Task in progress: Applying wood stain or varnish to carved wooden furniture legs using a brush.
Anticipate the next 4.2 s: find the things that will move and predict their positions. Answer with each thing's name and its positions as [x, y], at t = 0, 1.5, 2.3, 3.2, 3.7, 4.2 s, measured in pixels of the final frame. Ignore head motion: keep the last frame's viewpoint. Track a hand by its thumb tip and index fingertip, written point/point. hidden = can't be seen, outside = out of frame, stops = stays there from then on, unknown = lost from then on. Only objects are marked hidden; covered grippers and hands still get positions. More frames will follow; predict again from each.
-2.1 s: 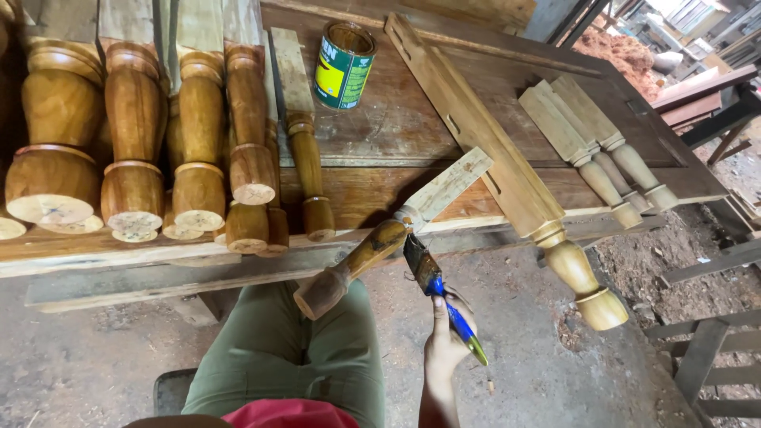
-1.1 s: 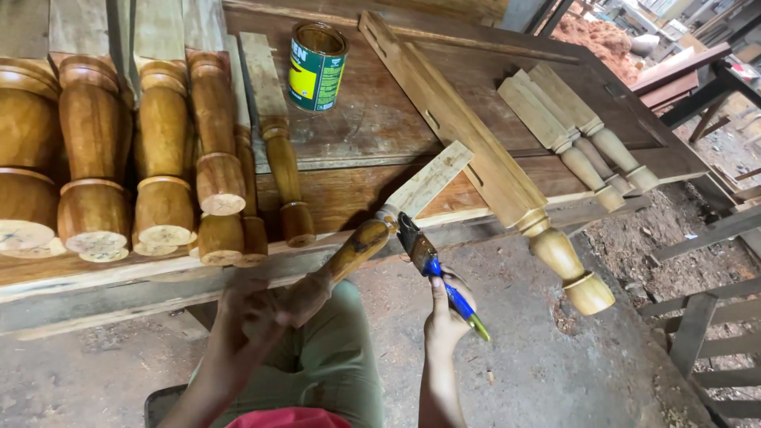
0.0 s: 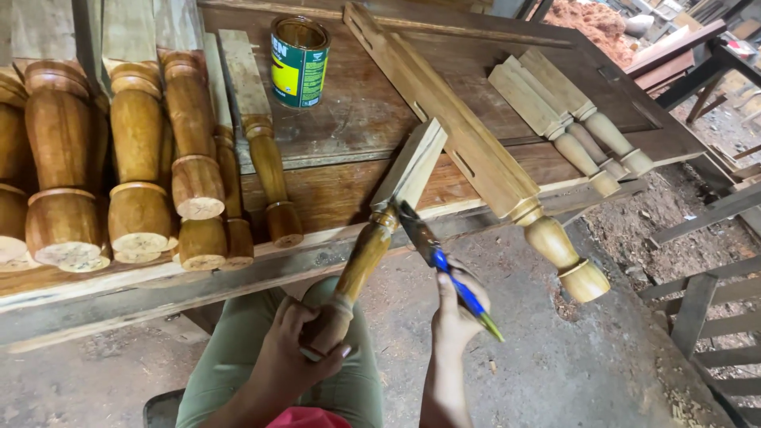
blue-handled paintbrush: [442, 263] [413, 260] [412, 246] [441, 283] [437, 258] [428, 277]
left hand: [343, 348]/[312, 315] [330, 362]/[301, 308] [335, 363]/[313, 320] [340, 359]/[312, 316] [321, 352]/[306, 315] [319, 347]/[304, 310]
right hand: [438, 277]/[451, 276] [409, 275]/[417, 273] [403, 261]/[412, 255] [451, 298]/[458, 293] [451, 267]/[457, 261] [443, 282]/[442, 281]

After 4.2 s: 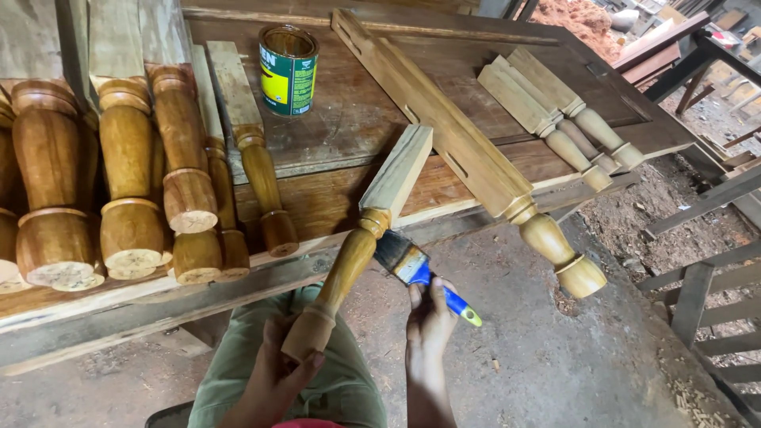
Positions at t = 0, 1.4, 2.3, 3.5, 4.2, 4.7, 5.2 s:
blue-handled paintbrush: [426, 278] [428, 251] [420, 288] [435, 250] [429, 269] [425, 252] [431, 260]
left hand: [317, 353]/[302, 316] [321, 363]/[336, 336] [354, 372]/[325, 345] [346, 378]/[306, 326] [338, 377]/[310, 333] [337, 374]/[314, 332] [327, 373]/[303, 318]
right hand: [441, 283]/[440, 282] [423, 265]/[431, 262] [429, 291]/[432, 289] [441, 261]/[452, 258] [431, 277]/[442, 271] [424, 263]/[434, 260] [438, 276]/[448, 272]

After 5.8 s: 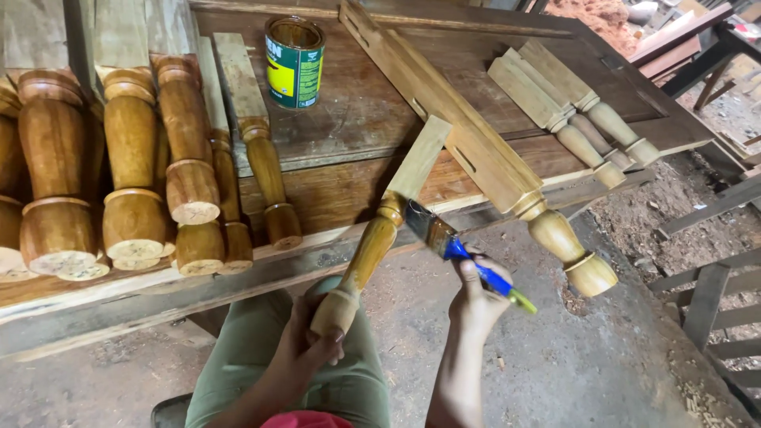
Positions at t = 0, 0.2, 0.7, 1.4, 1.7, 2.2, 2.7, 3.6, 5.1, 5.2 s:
blue-handled paintbrush: [461, 253] [443, 258] [433, 274] [384, 295] [401, 260] [417, 229] [419, 255] [400, 258] [416, 240] [413, 257]
small turned wooden leg: [385, 222] [385, 222] [383, 224] [347, 207] [337, 211] [337, 207] [348, 204] [340, 200] stops
left hand: [339, 336]/[333, 303] [335, 329]/[329, 303] [343, 346]/[308, 299] [269, 302]/[252, 294] [251, 313]/[239, 305] [247, 300]/[241, 281] [286, 300]/[244, 265] [273, 284]/[238, 260] [280, 302]/[239, 263] [278, 299]/[237, 263]
right hand: [467, 266]/[479, 264] [442, 276]/[450, 274] [433, 293]/[443, 291] [385, 311]/[398, 310] [410, 274]/[420, 269] [427, 237]/[439, 232] [425, 262]/[436, 260] [409, 266]/[419, 264] [421, 254]/[432, 251] [418, 262]/[429, 259]

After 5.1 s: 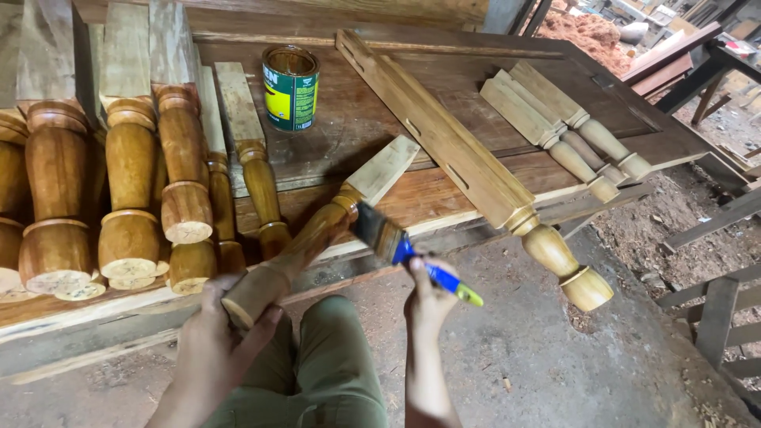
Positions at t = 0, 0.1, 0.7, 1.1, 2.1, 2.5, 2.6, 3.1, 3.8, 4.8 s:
blue-handled paintbrush: [410, 254] [408, 271] [435, 235] [427, 280] [439, 272] [461, 237] [464, 234] [373, 332] [438, 286] [419, 288]
small turned wooden leg: [333, 219] [333, 219] [345, 225] [351, 226] [369, 232] [370, 234] [371, 235] [366, 234] [365, 247] [372, 248]
left hand: [275, 317]/[236, 279] [273, 314]/[233, 279] [289, 336]/[257, 277] [290, 335]/[272, 283] [287, 332]/[308, 314] [295, 336]/[307, 322] [300, 339]/[310, 326] [276, 325]/[284, 292] [292, 345]/[268, 302] [293, 327]/[301, 325]
right hand: [416, 267]/[426, 264] [413, 276]/[424, 273] [440, 244]/[455, 244] [434, 284]/[444, 283] [438, 277]/[451, 275] [464, 244]/[479, 243] [465, 241]/[481, 241] [371, 347]/[382, 353] [434, 294]/[446, 296] [423, 294]/[432, 291]

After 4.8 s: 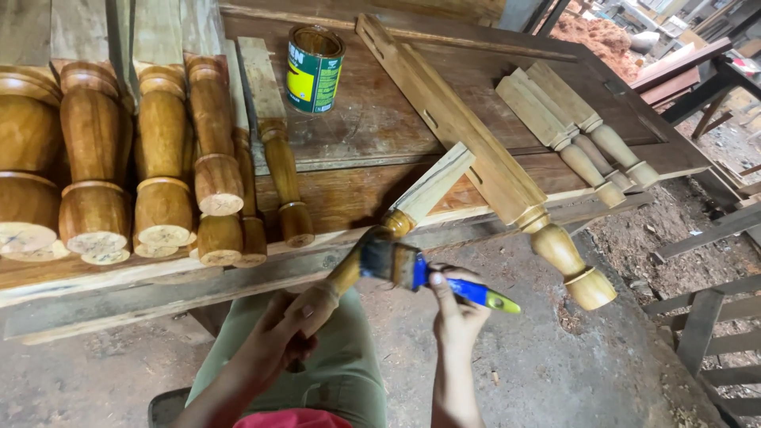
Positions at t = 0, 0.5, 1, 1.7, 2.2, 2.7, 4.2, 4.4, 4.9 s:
blue-handled paintbrush: [432, 276] [418, 280] [398, 296] [453, 256] [441, 288] [466, 245] [481, 303] [460, 300] [465, 301]
small turned wooden leg: [386, 234] [384, 225] [379, 227] [378, 232] [378, 233] [378, 221] [398, 239] [397, 241] [399, 251]
left hand: [306, 305]/[311, 305] [305, 304]/[285, 266] [302, 311]/[280, 278] [304, 317]/[282, 279] [293, 307]/[285, 285] [302, 302]/[278, 259] [341, 336]/[319, 290] [338, 339]/[317, 293] [355, 354]/[359, 343]
right hand: [435, 282]/[445, 280] [417, 293]/[426, 296] [394, 309]/[401, 310] [450, 261]/[459, 262] [437, 288]/[444, 291] [461, 253]/[475, 256] [478, 305]/[490, 308] [460, 305]/[470, 305] [465, 304]/[474, 304]

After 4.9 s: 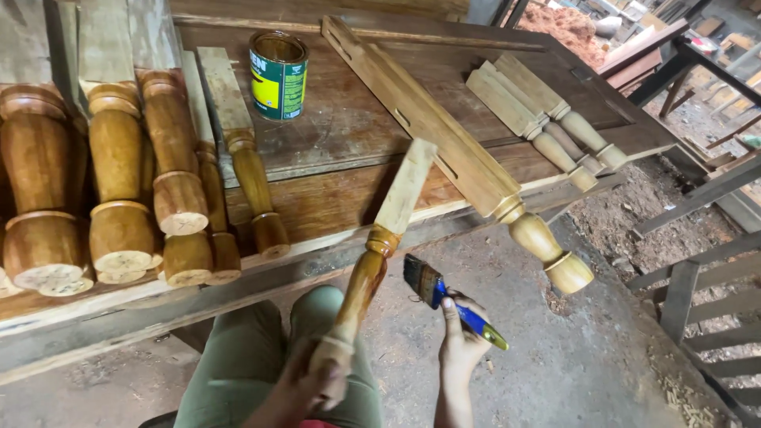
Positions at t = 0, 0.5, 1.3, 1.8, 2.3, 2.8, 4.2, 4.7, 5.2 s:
blue-handled paintbrush: [447, 298] [495, 310] [581, 303] [515, 238] [514, 233] [497, 220] [501, 223] [493, 253] [496, 265]
small turned wooden leg: [377, 253] [409, 203] [420, 193] [408, 208] [410, 210] [413, 212] [399, 207] [405, 207] [408, 213]
left hand: [338, 364]/[343, 351] [470, 283]/[467, 285] [452, 153]/[449, 155] [423, 163]/[414, 169] [425, 165]/[412, 174] [426, 167]/[411, 175] [408, 154]/[400, 161] [418, 155]/[408, 163] [424, 167]/[412, 173]
right hand: [447, 301]/[456, 301] [494, 313]/[504, 314] [586, 301]/[603, 307] [525, 228]/[545, 224] [522, 223]/[546, 221] [501, 214]/[527, 206] [508, 218]/[526, 218] [500, 256]/[502, 256] [497, 270]/[503, 269]

